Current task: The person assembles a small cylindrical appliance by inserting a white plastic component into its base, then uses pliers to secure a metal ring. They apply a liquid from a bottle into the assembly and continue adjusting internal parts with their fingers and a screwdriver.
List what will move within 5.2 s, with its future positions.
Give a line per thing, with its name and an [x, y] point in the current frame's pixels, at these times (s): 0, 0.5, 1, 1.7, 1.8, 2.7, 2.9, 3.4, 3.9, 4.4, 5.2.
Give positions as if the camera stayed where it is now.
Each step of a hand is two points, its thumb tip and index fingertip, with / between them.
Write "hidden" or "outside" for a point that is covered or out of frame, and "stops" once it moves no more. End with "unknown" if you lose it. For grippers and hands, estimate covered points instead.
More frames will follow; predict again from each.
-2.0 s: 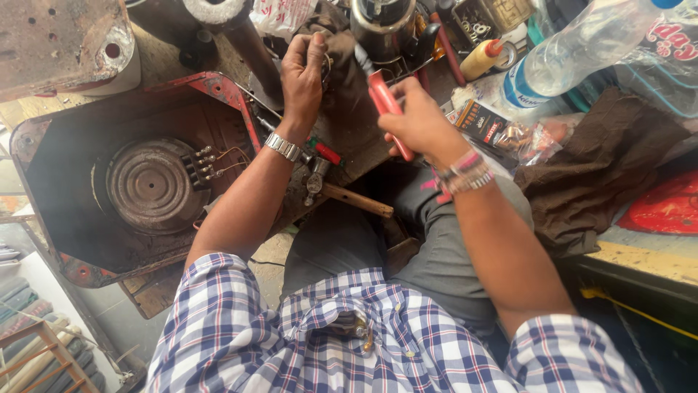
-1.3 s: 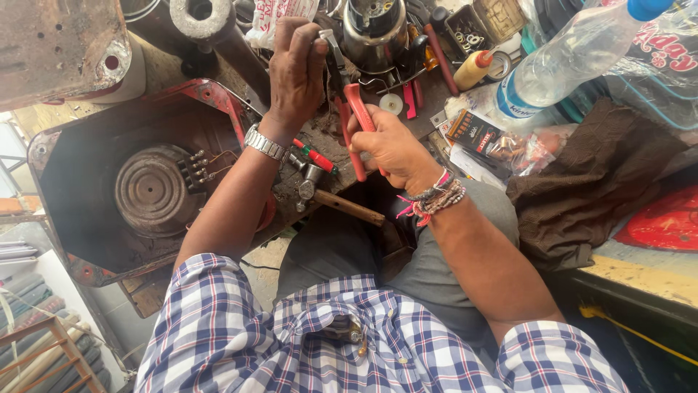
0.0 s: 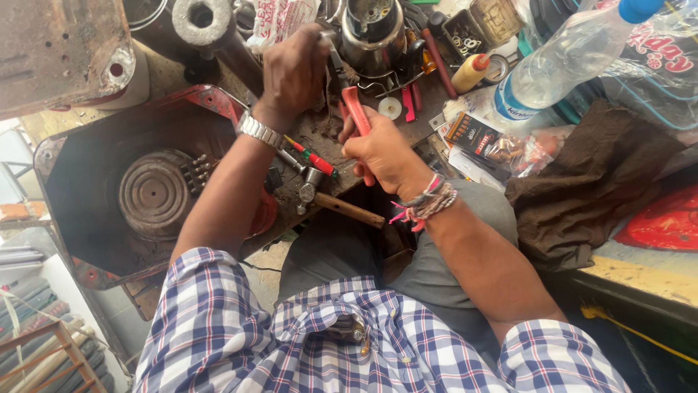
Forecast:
red-handled pliers: [353, 107] [356, 109] [353, 105] [350, 112] [351, 112] [349, 109] [351, 110] [357, 105] [344, 136] [346, 141] [346, 141]
metal mixer blade with shaft: [329, 44] [331, 40] hidden hidden hidden hidden hidden [307, 50] [327, 65] [336, 65] [339, 64]
left hand: [323, 39]/[314, 37] [330, 41]/[319, 39] [313, 13]/[316, 13] [327, 35]/[317, 34] [325, 28]/[318, 26] [320, 28]/[316, 24] [309, 13]/[316, 25] [291, 18]/[304, 26] [320, 62]/[324, 54] [334, 74]/[333, 65] [314, 63]/[327, 65]
right hand: [344, 150]/[345, 133] [357, 146]/[353, 130] [352, 142]/[352, 129] [345, 155]/[344, 141] [345, 153]/[345, 140] [345, 151]/[341, 139] [353, 144]/[352, 126] [359, 143]/[356, 115] [341, 143]/[358, 136] [350, 85]/[355, 80] [351, 78]/[358, 77]

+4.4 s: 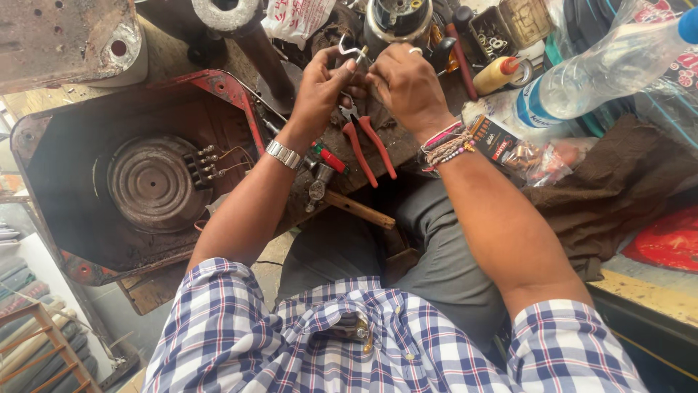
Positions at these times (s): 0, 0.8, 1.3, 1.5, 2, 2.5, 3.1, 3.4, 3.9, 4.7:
yellow oil bottle with red cap: [496, 76] [496, 76] [496, 76] [496, 76] [488, 78] [495, 49] [494, 45] [433, 71] [397, 62] [400, 62]
left hand: [353, 64]/[351, 53] [333, 51]/[345, 54] [342, 59]/[353, 44] [342, 60]/[350, 46] [344, 60]/[344, 43] [354, 67]/[350, 47] stops
right hand: [370, 78]/[376, 72] [370, 70]/[378, 69] [370, 64]/[364, 71] [383, 71]/[379, 74] [482, 86]/[516, 46] [502, 44]/[544, 3] [516, 21]/[492, 15] [418, 83]/[445, 36] [390, 78]/[410, 43] [392, 78]/[413, 44]

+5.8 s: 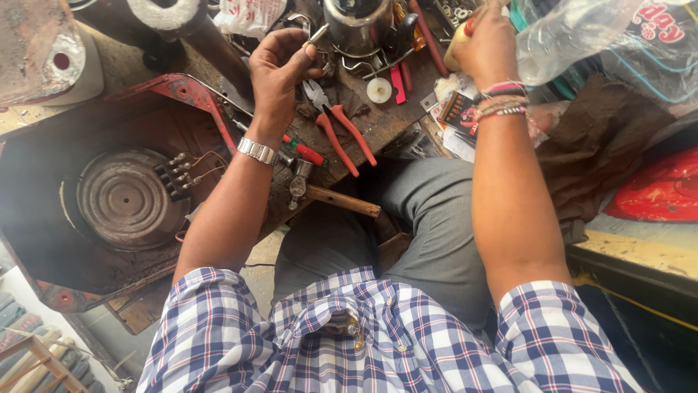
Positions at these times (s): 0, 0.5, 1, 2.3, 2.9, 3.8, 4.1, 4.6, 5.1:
metal mixer blade with shaft: [312, 40] [308, 40] [306, 36] [412, 28] [409, 29] [425, 28] [428, 25] [420, 27] hidden
yellow oil bottle with red cap: [460, 46] [472, 56] stops
steel mixer jar with black base: [358, 22] [394, 10] outside [413, 35] [407, 41] [448, 44] [449, 46] [434, 43] [362, 31]
left hand: [310, 47]/[305, 34] [305, 46]/[301, 33] [303, 42]/[299, 27] [386, 36]/[390, 20] [396, 36]/[400, 14] [339, 81]/[326, 29] [334, 58]/[322, 58] [319, 39]/[316, 26] [369, 37]/[369, 27]

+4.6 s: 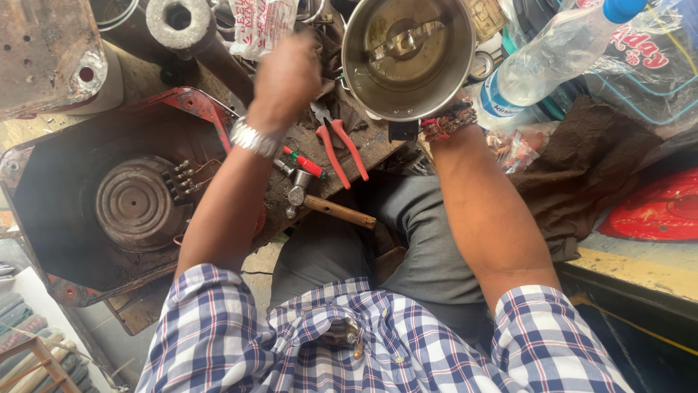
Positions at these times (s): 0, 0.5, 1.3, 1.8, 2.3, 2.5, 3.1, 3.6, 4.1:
steel mixer jar with black base: [408, 55] [345, 44] [315, 56] [325, 63] [325, 67] [328, 71] [329, 74] [318, 63] [314, 57]
small metal washer: hidden hidden [412, 33] [396, 34] [358, 62] [347, 67] hidden hidden hidden
left hand: [312, 53]/[310, 41] [353, 50]/[356, 42] [260, 51]/[294, 41] [268, 52]/[299, 46] [271, 54]/[301, 50] [274, 55]/[306, 53] [278, 56]/[312, 55] [264, 53]/[298, 46] [259, 50]/[289, 40]
right hand: [452, 3]/outside [409, 19]/[386, 26] [413, 34]/[406, 20] [407, 27]/[397, 30] [363, 54]/[362, 52] [350, 62]/[351, 57] [352, 74]/[353, 66] [434, 2]/[408, 10] [405, 23]/[415, 29]

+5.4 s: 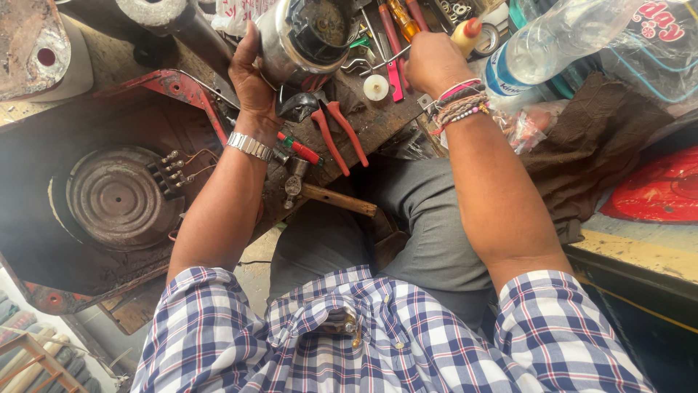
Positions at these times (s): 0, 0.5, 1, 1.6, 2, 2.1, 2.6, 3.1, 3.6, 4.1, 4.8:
left hand: [245, 27]/[275, 13] [246, 25]/[278, 14] [249, 28]/[287, 19] [248, 26]/[284, 17] [248, 29]/[283, 20] [248, 29]/[284, 20] stops

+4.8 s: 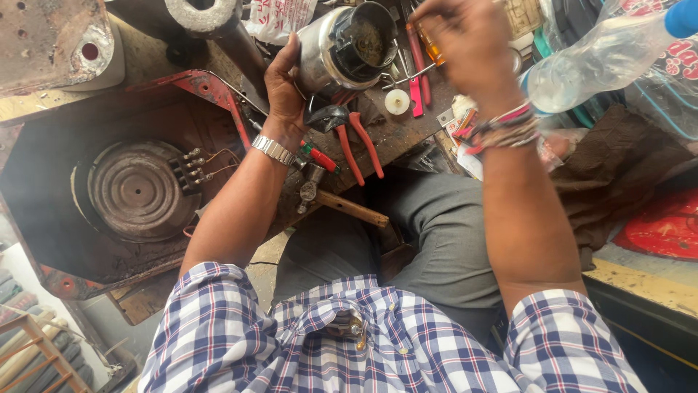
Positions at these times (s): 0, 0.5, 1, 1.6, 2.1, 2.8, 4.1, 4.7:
steel mixer jar with black base: [344, 51] [342, 57] [344, 61] [347, 55] [343, 58] [345, 68] [342, 64] [338, 58]
left hand: [287, 37]/[321, 32] [289, 39]/[328, 40] [291, 42]/[324, 42] [289, 43]/[323, 39] [288, 44]/[323, 41] [295, 45]/[329, 46] [289, 42]/[324, 44] [282, 43]/[319, 40]
right hand: [421, 23]/[421, 16] [371, 45]/[374, 34] [373, 66]/[368, 48] [502, 23]/[515, 10] outside [395, 51]/[389, 45] [369, 63]/[365, 53] [451, 35]/[440, 24]

